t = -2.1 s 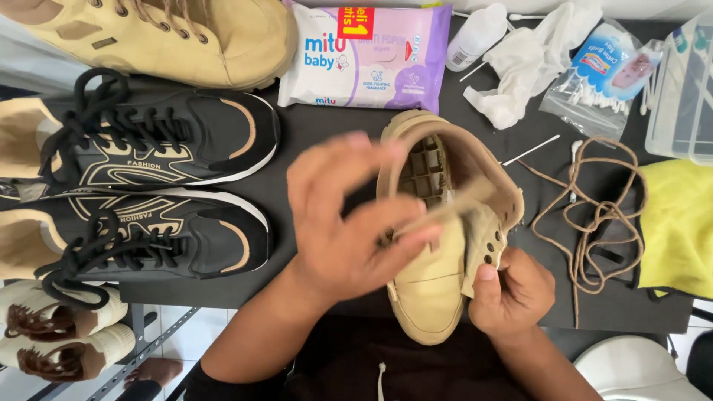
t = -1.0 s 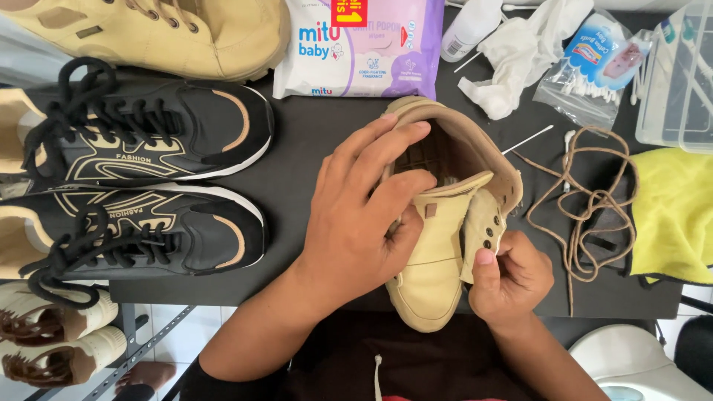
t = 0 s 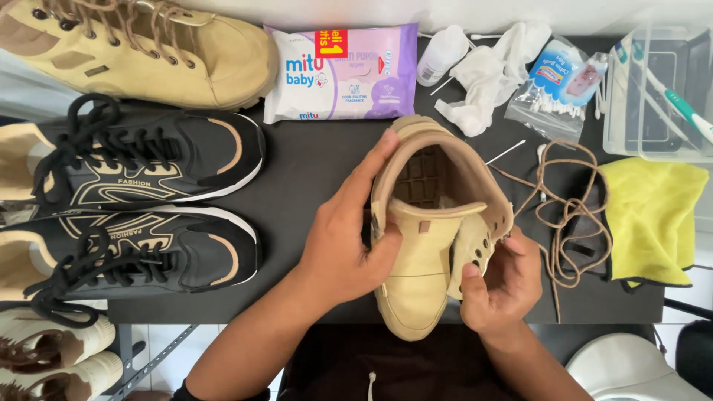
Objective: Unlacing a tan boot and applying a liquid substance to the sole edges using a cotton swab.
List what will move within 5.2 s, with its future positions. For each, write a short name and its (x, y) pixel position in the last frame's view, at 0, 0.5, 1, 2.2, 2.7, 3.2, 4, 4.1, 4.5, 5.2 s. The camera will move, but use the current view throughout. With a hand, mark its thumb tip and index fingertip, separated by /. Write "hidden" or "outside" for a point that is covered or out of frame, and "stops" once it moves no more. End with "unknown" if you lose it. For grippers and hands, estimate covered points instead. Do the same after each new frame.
tan boot without laces: (429, 228) (409, 256) (411, 221) (438, 211) (436, 221) stops
white cotton swab: (505, 153) (505, 153) (505, 153) (499, 160) (535, 136) (574, 116) (614, 111) (644, 111) (565, 123) (548, 149)
small white plastic bottle: (441, 57) (441, 57) (441, 57) (441, 57) (441, 57) (441, 57) (455, 31) (457, 25) (476, 96) (484, 106)
left hand: (386, 221)/(391, 140) (372, 190)/(393, 158) (338, 195)/(343, 138) (326, 231)/(340, 221) (326, 240)/(339, 224) (350, 253)/(340, 191) (475, 60)/(444, 38) (481, 63)/(442, 22) (479, 128)/(470, 68) (478, 134)/(481, 73)
right hand: (474, 271)/(507, 237) (510, 269)/(506, 166) (507, 237)/(508, 214) (506, 155)/(508, 155) (548, 140)/(543, 143) (576, 110)/(581, 109) (626, 120)/(608, 101) (649, 124)/(635, 106) (582, 132)/(576, 126) (555, 158)/(562, 148)

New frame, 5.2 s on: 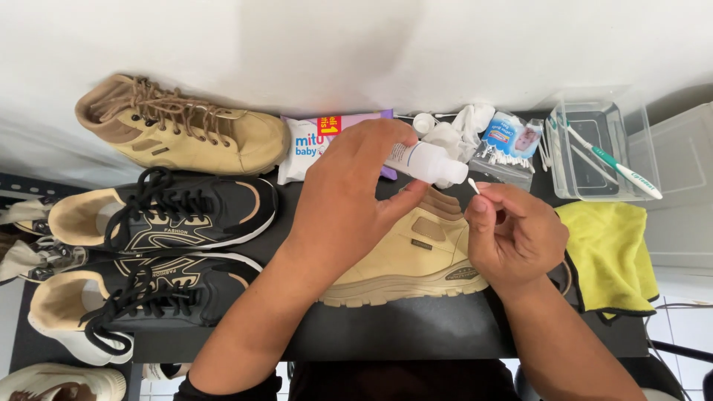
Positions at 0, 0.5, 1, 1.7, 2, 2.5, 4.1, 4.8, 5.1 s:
tan boot without laces: (410, 256) (410, 256) (410, 256) (410, 256) (410, 256) (410, 256) (410, 256) (404, 247) (427, 242)
white cotton swab: (476, 189) (459, 170) (460, 167) (452, 169) (449, 165) (444, 160) hidden (474, 245) (495, 229)
small white plastic bottle: (423, 162) (415, 153) (411, 146) (409, 144) (397, 133) (398, 133) (317, 186) (326, 185) (326, 185)
left hand: (420, 180)/(411, 141) (409, 168)/(396, 135) (413, 166)/(394, 127) (402, 156)/(392, 125) (399, 131)/(391, 128) (394, 147)/(377, 120) (322, 197)/(311, 185) (323, 252)/(339, 260) (356, 255)/(354, 270)
right hand: (482, 196)/(487, 189) (459, 182)/(454, 177) (469, 174)/(459, 172) (456, 174)/(449, 178) (437, 184)/(430, 181) (443, 168)/(445, 164) unknown

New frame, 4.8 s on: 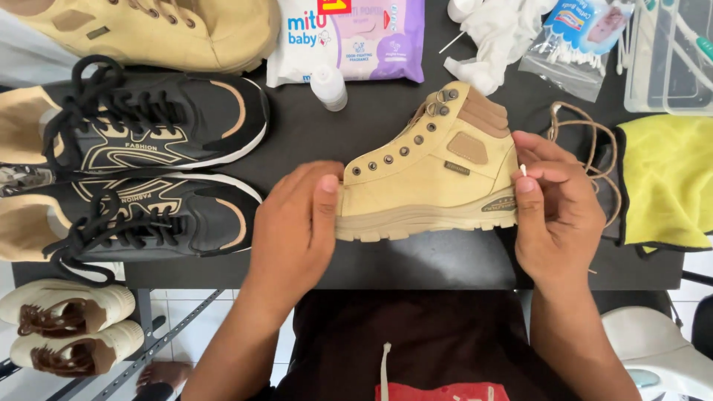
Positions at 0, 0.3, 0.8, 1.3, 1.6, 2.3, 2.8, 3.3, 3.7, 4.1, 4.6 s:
tan boot without laces: (429, 173) (457, 167) (452, 160) (429, 165) (430, 166) (405, 168) (399, 170) (387, 168) (383, 164) (387, 168) (419, 169)
white cotton swab: (524, 173) (553, 152) (525, 193) (427, 218) (424, 216) (406, 223) (383, 223) (361, 218) (346, 217) (389, 213) (423, 222)
left hand: (329, 180)/(348, 188) (372, 184)/(366, 200) (378, 168)/(383, 157) (369, 171)/(377, 160) (370, 172)/(376, 160) (320, 150)/(373, 165) (318, 150)/(369, 162) (288, 134)/(378, 162) (290, 135)/(381, 164) (333, 158)/(369, 175) (373, 175)/(380, 165)
right hand: (528, 177)/(524, 174) (554, 156)/(553, 157) (531, 192)/(533, 191) (431, 212)/(430, 209) (425, 211)/(426, 211) (411, 217)/(414, 219) (389, 226)/(395, 226) (363, 216)/(366, 226) (349, 218)/(352, 228) (382, 213)/(384, 219) (412, 219)/(413, 221)

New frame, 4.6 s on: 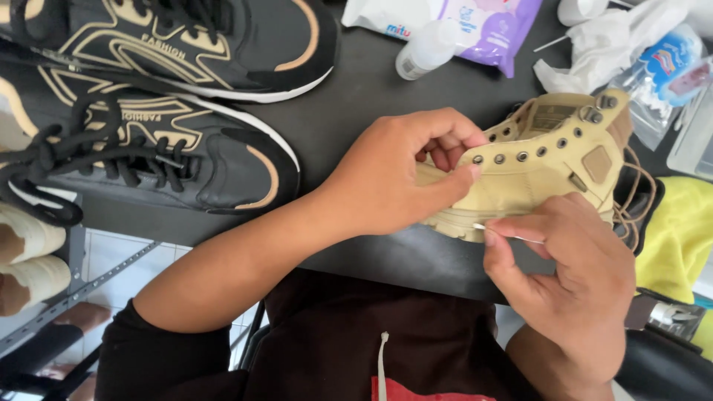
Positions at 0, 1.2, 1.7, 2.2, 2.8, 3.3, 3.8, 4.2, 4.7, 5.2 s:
tan boot without laces: (529, 176) (554, 175) (554, 176) (550, 175) (542, 174) (541, 171) stops
white cotton swab: (507, 234) (510, 226) (495, 230) (498, 228) (501, 236) (476, 229) (471, 230) (471, 233) (442, 223) (481, 218)
left hand: (474, 168)/(483, 159) (487, 175)/(512, 167) (487, 174)/(512, 166) (487, 173)/(511, 166) (483, 173)/(508, 168) (486, 174)/(507, 168) (481, 173)/(506, 169) (480, 174)/(507, 169) (468, 140)/(507, 166) (468, 142)/(507, 168)
right hand: (493, 227)/(494, 230) (518, 225)/(519, 224) (506, 229)/(510, 237) (509, 227)/(511, 233) (505, 230)/(501, 233) (484, 232)/(497, 244) (482, 229)/(492, 245) (485, 233)/(486, 239) (452, 220)/(458, 229) (494, 216)/(495, 222)

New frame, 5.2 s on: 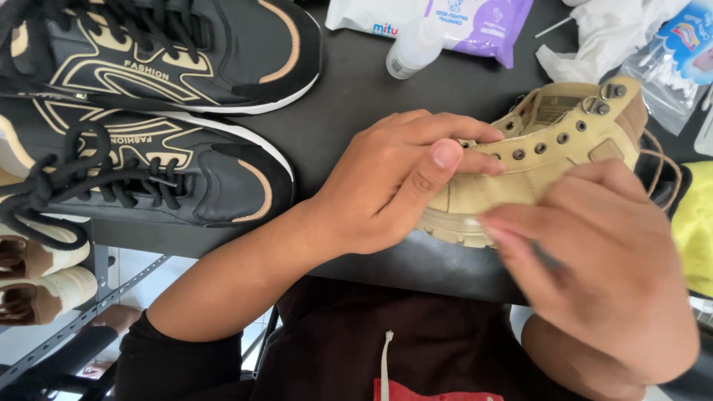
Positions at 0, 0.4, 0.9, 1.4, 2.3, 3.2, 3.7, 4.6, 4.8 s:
tan boot without laces: (533, 169) (538, 172) (548, 177) (572, 180) (553, 190) (550, 174) (548, 169) stops
white cotton swab: (477, 223) (485, 232) (651, 204) outside (651, 239) (588, 235) (595, 232) (584, 233) (610, 236)
left hand: (447, 150)/(502, 170) (484, 190)/(503, 168) (481, 199)/(504, 168) (473, 230)/(526, 162) (488, 238)/(548, 199) (536, 228)/(594, 198) (532, 224)/(591, 196) stops
right hand: (490, 221)/(491, 227) (502, 231)/(500, 232) (634, 201)/(634, 193) outside (664, 234)/(636, 238) (588, 235)/(603, 240) (587, 237)/(605, 241) (587, 242)/(591, 237) (595, 240)/(597, 237)

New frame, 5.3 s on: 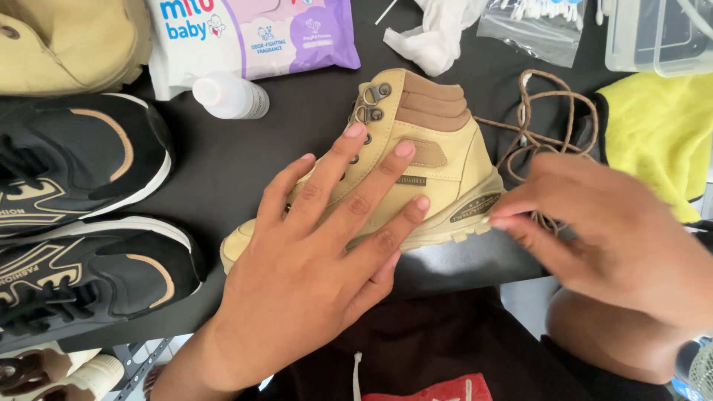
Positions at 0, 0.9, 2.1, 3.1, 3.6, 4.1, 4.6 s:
tan boot without laces: (387, 183) (383, 182) (383, 182) (384, 181) (384, 182) (386, 185) (390, 224)
white cotton swab: (496, 219) (477, 222) (488, 219) (533, 198) (537, 184) (564, 99) (493, 59)
left hand: (394, 238)/(422, 201) (393, 236)/(421, 198) (395, 237)/(422, 197) (398, 240)/(423, 197) (397, 239)/(424, 197) (395, 245)/(408, 187) (377, 266)/(367, 213)
right hand: (504, 221)/(495, 217) (485, 221)/(481, 220) (491, 223)/(489, 223) (515, 211)/(517, 211) (522, 184)/(529, 189) (594, 96)/(568, 85) (495, 54)/(496, 56)

